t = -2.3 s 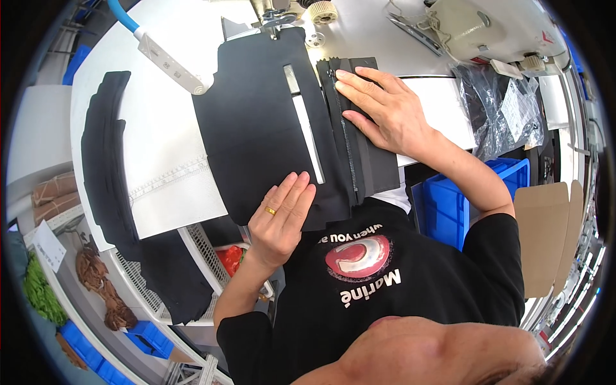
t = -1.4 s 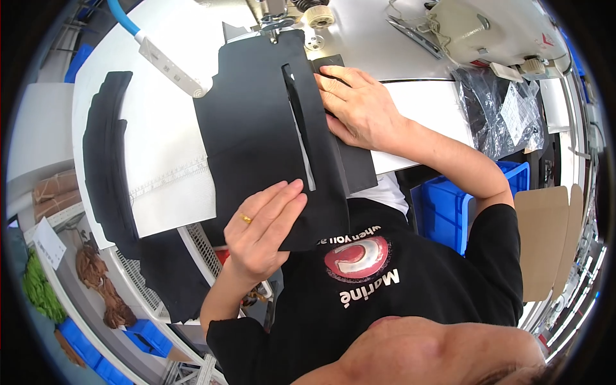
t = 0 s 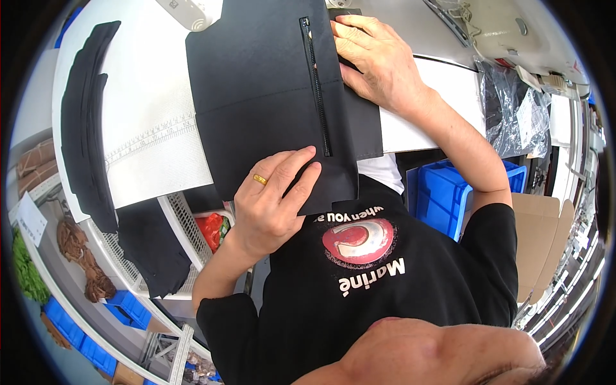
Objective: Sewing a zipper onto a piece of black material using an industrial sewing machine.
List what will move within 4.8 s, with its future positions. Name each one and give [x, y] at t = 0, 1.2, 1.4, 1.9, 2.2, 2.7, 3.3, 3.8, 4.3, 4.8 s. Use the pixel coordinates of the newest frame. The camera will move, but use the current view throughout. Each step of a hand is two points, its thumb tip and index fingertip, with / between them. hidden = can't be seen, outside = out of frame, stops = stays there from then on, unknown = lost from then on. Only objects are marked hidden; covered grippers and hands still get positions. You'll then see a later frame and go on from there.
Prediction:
black fabric panel with slit: [274, 101] [282, 101] [282, 99] [282, 98] [283, 95] [281, 99] [279, 77] stops
black zipper with fabric backing strip: [352, 101] [352, 99] [352, 97] [356, 89] [355, 97] [356, 101] [351, 75] [349, 62] stops
left hand: [296, 188]/[312, 165] [296, 56]/[295, 37] [297, 58]/[294, 38] [297, 60]/[300, 37] [300, 67]/[300, 39] [303, 74]/[300, 42] [298, 43]/[295, 12] [304, 43]/[300, 11] stops
right hand: [333, 62]/[331, 44] [331, 69]/[320, 43] [330, 70]/[319, 44] [344, 56]/[334, 35] [321, 69]/[320, 30] [321, 77]/[320, 34] [317, 44]/[321, 7] unknown

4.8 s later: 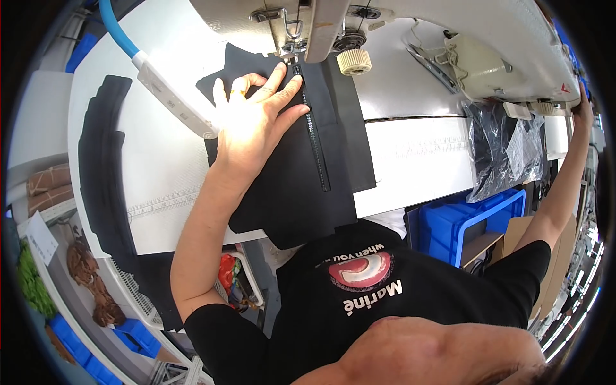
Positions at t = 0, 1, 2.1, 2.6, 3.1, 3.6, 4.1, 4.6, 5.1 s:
black fabric panel with slit: [286, 146] [284, 145] [288, 145] [288, 142] [283, 138] [283, 137] [281, 129] [270, 103] [310, 111]
black zipper with fabric backing strip: [345, 125] [345, 123] [348, 127] [348, 123] [343, 119] [344, 117] [337, 112] [337, 112] [331, 124]
left hand: [302, 111]/[295, 80] [303, 109]/[294, 79] [307, 116]/[297, 84] [299, 110]/[298, 79] [295, 102]/[292, 76] [290, 104]/[285, 82] [289, 135]/[277, 92] [272, 157]/[274, 137] [288, 119]/[292, 94]

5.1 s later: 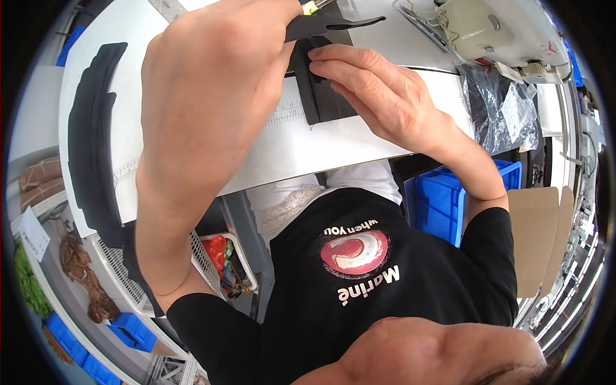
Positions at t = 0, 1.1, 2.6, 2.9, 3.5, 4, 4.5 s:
black fabric panel with slit: [308, 27] [310, 28] [272, 79] [273, 79] [274, 80] [277, 86] [275, 86]
left hand: [286, 33]/[291, 13] [289, 37]/[298, 15] [289, 153]/[308, 122] [292, 151]/[308, 123] [317, 169]/[309, 129] [285, 83]/[284, 63] [279, 69]/[281, 46]
right hand: [337, 86]/[327, 77] [332, 122]/[324, 112] [327, 174]/[329, 154] [329, 173]/[327, 151] [351, 125]/[330, 109] [343, 132]/[317, 114] [344, 131]/[318, 112]

